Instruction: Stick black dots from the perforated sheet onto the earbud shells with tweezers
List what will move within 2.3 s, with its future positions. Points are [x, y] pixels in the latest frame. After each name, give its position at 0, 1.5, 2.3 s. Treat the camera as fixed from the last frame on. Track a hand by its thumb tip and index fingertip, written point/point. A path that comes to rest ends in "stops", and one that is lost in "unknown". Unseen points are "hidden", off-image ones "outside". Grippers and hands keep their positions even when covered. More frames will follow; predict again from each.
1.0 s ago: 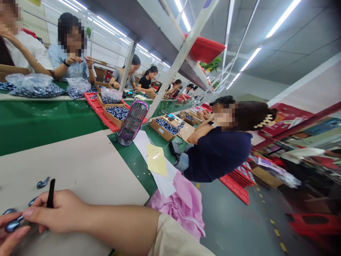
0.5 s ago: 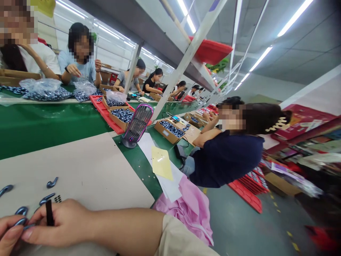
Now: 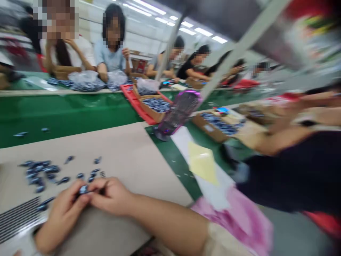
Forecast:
black tweezers: [102, 189] [108, 200] [116, 193]
metallic blue earbud shell: [84, 190] [84, 199] [91, 202]
right hand: [84, 203]/[86, 203] [88, 203]/[85, 210] [95, 193]/[101, 208]

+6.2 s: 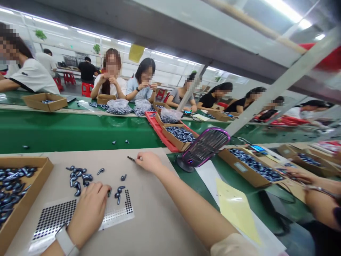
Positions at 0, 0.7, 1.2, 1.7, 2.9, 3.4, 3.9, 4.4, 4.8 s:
black tweezers: [133, 160] [130, 177] stops
metallic blue earbud shell: [127, 142] [115, 142] [109, 154] [108, 191] hidden hidden hidden hidden hidden
bunch of blue earbud shells: [80, 177] [80, 177] [80, 177] [80, 177] [83, 175] [84, 178] [91, 178] [96, 174] [99, 172]
left hand: [105, 193]/[111, 192] [108, 190]/[111, 194] [107, 188]/[108, 188] [112, 190]/[115, 183] [101, 201]/[92, 171] [105, 222]/[100, 176] [98, 179]/[92, 162] [96, 162]/[95, 160] [100, 162]/[102, 157]
right hand: [135, 160]/[136, 158] [115, 144]/[116, 141] [108, 152]/[109, 153] [110, 187]/[109, 186] unknown

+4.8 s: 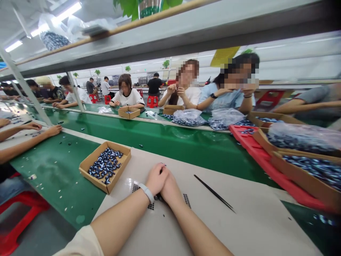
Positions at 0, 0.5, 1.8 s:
bunch of blue earbud shells: [162, 178] [166, 177] [165, 168]
left hand: [165, 168]/[166, 165] [174, 198]/[175, 170] [170, 181]/[169, 173]
right hand: [158, 175]/[156, 166] [167, 177]/[163, 171] [165, 181]/[162, 181]

